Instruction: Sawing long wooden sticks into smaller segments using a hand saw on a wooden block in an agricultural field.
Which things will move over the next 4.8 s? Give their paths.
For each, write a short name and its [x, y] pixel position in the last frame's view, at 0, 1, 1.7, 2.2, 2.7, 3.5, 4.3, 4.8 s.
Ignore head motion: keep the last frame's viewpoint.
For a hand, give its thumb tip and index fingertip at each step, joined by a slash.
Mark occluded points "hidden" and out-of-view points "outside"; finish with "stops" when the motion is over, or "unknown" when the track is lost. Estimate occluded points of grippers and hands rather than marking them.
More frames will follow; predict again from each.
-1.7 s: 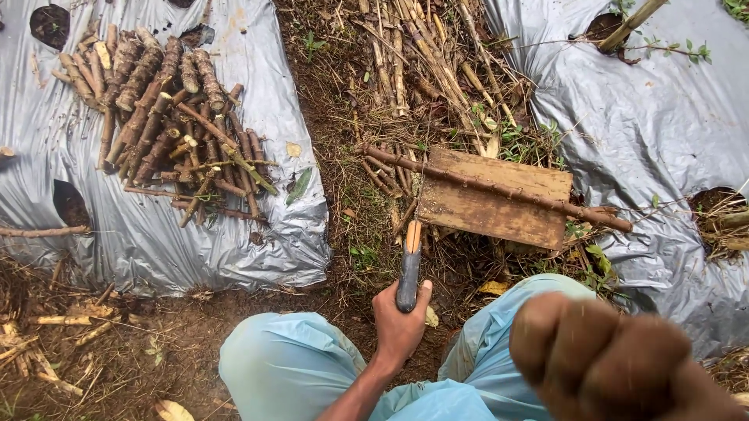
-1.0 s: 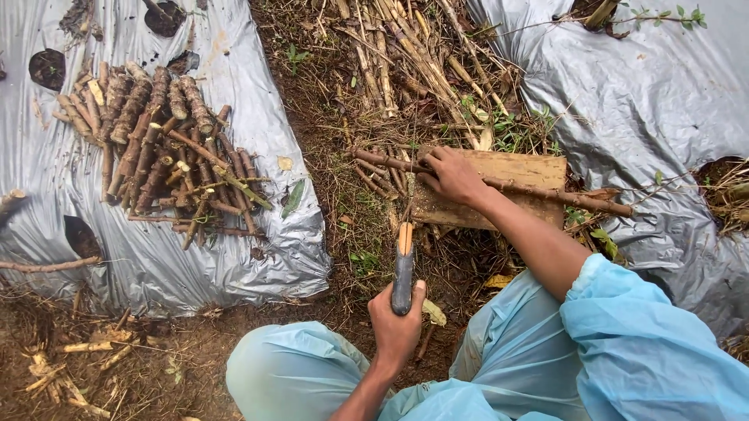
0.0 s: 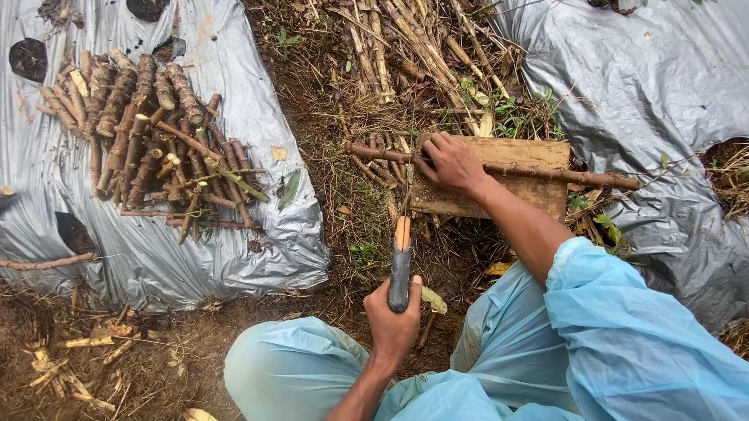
hand saw with black and orange handle: [403, 233] [412, 225] [412, 230] [400, 226] [404, 232] [407, 211] [415, 184] [412, 198]
left hand: [418, 282]/[416, 300] [430, 285]/[423, 305] [430, 290]/[426, 303] [410, 283]/[409, 306] [415, 287]/[413, 305] [416, 285]/[393, 269] [420, 247]/[404, 243] [424, 260]/[405, 259]
right hand: [415, 156]/[430, 152] [421, 159]/[415, 153] [418, 161]/[424, 153] [420, 162]/[437, 154] [419, 167]/[433, 160] [421, 164]/[434, 157] [420, 160]/[434, 153] [421, 167]/[434, 159]

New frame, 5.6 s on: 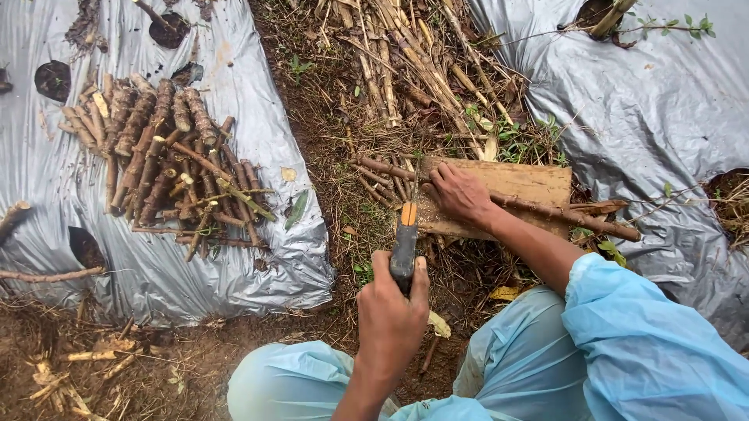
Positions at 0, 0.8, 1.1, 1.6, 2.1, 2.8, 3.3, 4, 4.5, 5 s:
hand saw with black and orange handle: [408, 215] [410, 238] [404, 229] [405, 248] [407, 268] [401, 293] [404, 263] [399, 293] [407, 283] [416, 259]
left hand: [422, 277]/[405, 280] [427, 306]/[401, 295] [426, 290]/[410, 293] [423, 305]/[413, 321] [423, 325]/[415, 351] [412, 361]/[405, 381] [415, 324]/[415, 344] [412, 358]/[410, 376] [418, 341]/[418, 360] [430, 318]/[430, 333]
right hand: [423, 186]/[437, 181] [422, 182]/[435, 177] [421, 180]/[434, 176] [443, 156]/[457, 161] [450, 162]/[456, 171] [448, 164]/[457, 169] [434, 170]/[446, 167] [424, 183]/[438, 175] stops

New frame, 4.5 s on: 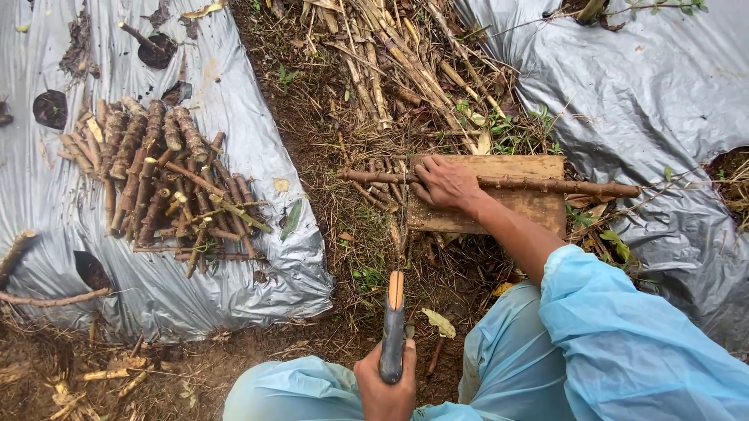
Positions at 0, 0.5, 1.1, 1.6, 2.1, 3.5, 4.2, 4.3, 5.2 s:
hand saw with black and orange handle: [396, 283] [404, 259] [398, 256] [398, 228] [395, 240] [382, 248] [393, 264] [389, 284] [384, 268]
long brown knobby stick: [489, 182] [492, 177] [493, 178] [486, 182] [476, 181] [469, 189] [485, 183] stops
left hand: [410, 341]/[410, 359] [421, 316]/[422, 331] [415, 317]/[414, 335] [415, 283]/[412, 306] [413, 300]/[409, 318] [403, 307]/[399, 327] [408, 329]/[403, 351] [405, 353]/[398, 371] [397, 330]/[391, 357]
right hand: [412, 182]/[425, 170] [414, 183]/[427, 170] [414, 178]/[427, 168] [409, 174]/[422, 166] [418, 163]/[425, 153] [410, 172]/[432, 165] [409, 182]/[423, 173] stops

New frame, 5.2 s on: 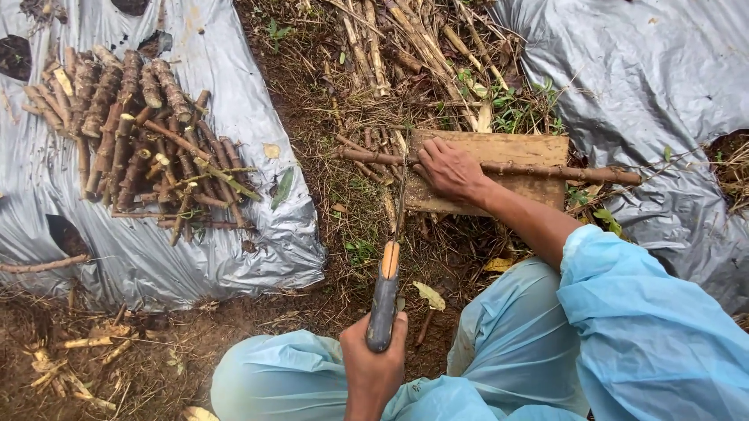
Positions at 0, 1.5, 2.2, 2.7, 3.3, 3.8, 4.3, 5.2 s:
hand saw with black and orange handle: [391, 254] [403, 229] [398, 248] [405, 205] [407, 187] [398, 200] [356, 203] [288, 201]
long brown knobby stick: [488, 168] [493, 160] [491, 165] [493, 167] [492, 165] [487, 163] [524, 159] [474, 171]
left hand: [402, 318]/[396, 345] [416, 318]/[383, 292] [414, 329]/[381, 308] [413, 261]/[396, 251] [420, 236]/[404, 234] [414, 259]/[397, 254] [368, 268]/[349, 264] [286, 254]/[280, 252]

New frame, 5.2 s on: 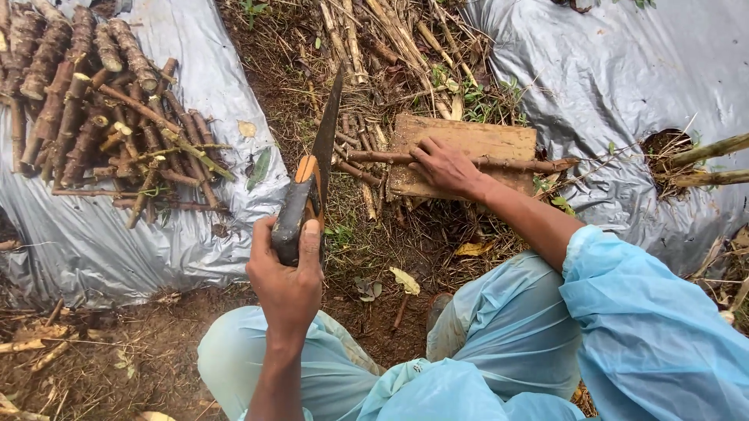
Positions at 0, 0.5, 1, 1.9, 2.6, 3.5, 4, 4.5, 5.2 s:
hand saw with black and orange handle: [309, 172] [306, 180] [354, 199] [412, 215] [402, 223] [411, 186] [408, 181] [410, 179] [401, 164]
long brown knobby stick: [459, 161] [445, 148] [435, 151] [435, 152] [436, 155] [436, 155] [432, 155] [429, 158] [432, 151]
left hand: [309, 226]/[298, 227] [312, 238]/[299, 240] [371, 263]/[353, 266] [436, 291]/[418, 281] [422, 290]/[413, 292] [422, 259]/[400, 252] [422, 247]/[400, 243] [430, 243]/[407, 239] [415, 230]/[399, 233]
right hand: [413, 161]/[416, 153] [401, 146]/[398, 140] [397, 149]/[406, 142] [397, 149]/[402, 140] [403, 153]/[417, 145] stops

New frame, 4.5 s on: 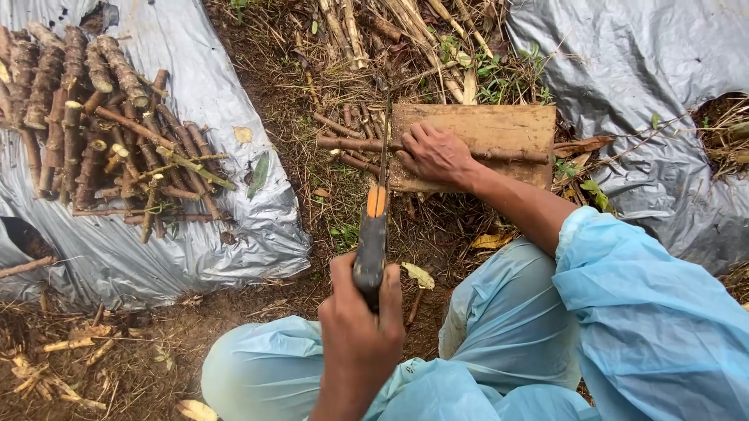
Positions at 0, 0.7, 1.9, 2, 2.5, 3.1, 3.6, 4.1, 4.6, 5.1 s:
hand saw with black and orange handle: [377, 202] [372, 181] [384, 203] [383, 200] [369, 193] [367, 193] [380, 202] [367, 201] [387, 207] [381, 225]
left hand: [394, 277]/[375, 267] [387, 254]/[374, 255] [407, 275]/[383, 272] [406, 275]/[385, 268] [386, 266]/[385, 257] [378, 265]/[373, 259] [399, 280]/[376, 258] [363, 269]/[365, 248] [406, 293]/[391, 280] [395, 335]/[376, 300]

